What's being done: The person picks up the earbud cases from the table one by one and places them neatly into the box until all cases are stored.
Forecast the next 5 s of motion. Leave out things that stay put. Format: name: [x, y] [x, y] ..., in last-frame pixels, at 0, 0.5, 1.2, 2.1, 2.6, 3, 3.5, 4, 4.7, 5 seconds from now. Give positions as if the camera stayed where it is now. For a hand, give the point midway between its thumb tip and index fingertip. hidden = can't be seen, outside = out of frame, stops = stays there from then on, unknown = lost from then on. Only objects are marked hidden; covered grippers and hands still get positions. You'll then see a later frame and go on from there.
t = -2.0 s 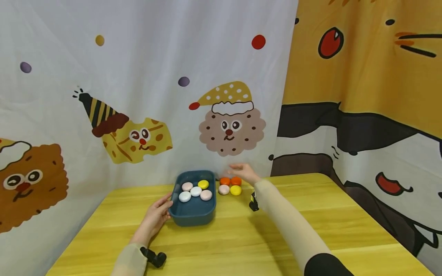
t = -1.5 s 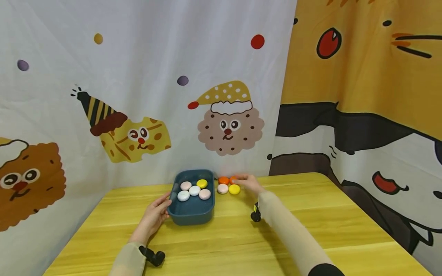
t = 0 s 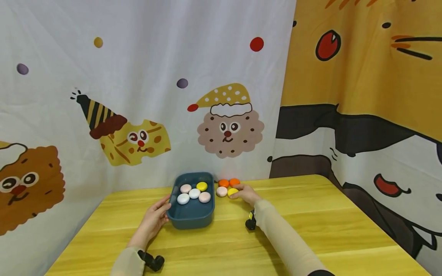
yellow round earbud case: [233, 192] [232, 195] [233, 194] [236, 187] [237, 180] [238, 175] [236, 169] [235, 164] [228, 163] [222, 165]
right hand: [232, 193] [231, 193] [231, 194] [235, 188] [237, 179] [237, 174] [235, 169] [234, 164] [226, 163] [221, 164]

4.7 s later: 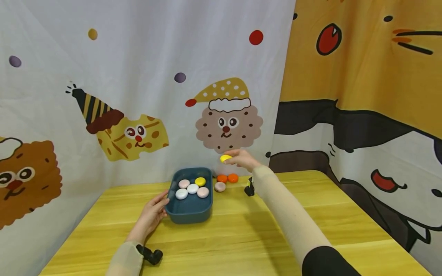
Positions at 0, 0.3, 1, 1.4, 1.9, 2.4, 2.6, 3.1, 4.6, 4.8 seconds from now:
yellow round earbud case: [226, 159] [220, 161] [215, 164] [212, 165] [206, 168] [197, 173] [194, 175] [188, 176] [183, 198] [185, 204]
right hand: [224, 158] [219, 160] [214, 163] [211, 164] [204, 168] [195, 173] [192, 175] [186, 176] [179, 188] [180, 187]

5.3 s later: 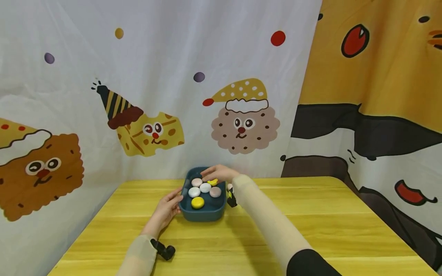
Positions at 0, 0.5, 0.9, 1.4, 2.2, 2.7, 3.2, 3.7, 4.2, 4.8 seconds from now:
pink round earbud case: [232, 188] [232, 188] [232, 188] [232, 188] [231, 188] [238, 190] [239, 190] [239, 189] [239, 188] [243, 178]
right hand: [202, 178] [228, 168] [238, 175] [235, 184] [233, 187] [239, 189] [238, 189] [238, 191] [238, 188] [242, 178]

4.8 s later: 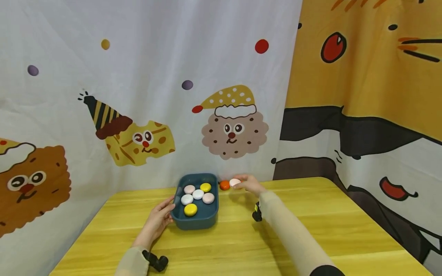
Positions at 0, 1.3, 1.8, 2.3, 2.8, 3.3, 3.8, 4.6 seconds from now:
pink round earbud case: [235, 182] [233, 167] [234, 164] [234, 159] [229, 162] [221, 167] [216, 171] [207, 178]
right hand: [235, 183] [232, 167] [234, 163] [234, 160] [228, 162] [221, 168] [214, 171] [206, 178]

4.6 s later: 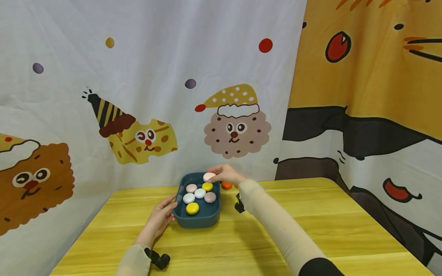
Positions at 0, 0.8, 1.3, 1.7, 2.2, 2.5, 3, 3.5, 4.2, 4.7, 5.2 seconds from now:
pink round earbud case: [209, 177] [204, 183] [203, 199] [203, 203] stops
right hand: [208, 177] [202, 184] [199, 188] [206, 184] [225, 174] [236, 174] [242, 177] [241, 180] [240, 182] stops

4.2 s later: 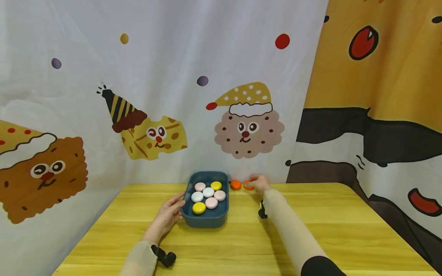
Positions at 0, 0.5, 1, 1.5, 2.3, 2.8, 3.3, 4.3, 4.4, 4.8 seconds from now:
orange round earbud case: [249, 185] [247, 185] [246, 186] [246, 186] [246, 184] [246, 180] [247, 181] [234, 177] [231, 177] [223, 182]
right hand: [249, 183] [248, 185] [248, 185] [246, 188] [246, 186] [245, 182] [246, 182] [232, 179] [230, 178] [222, 184]

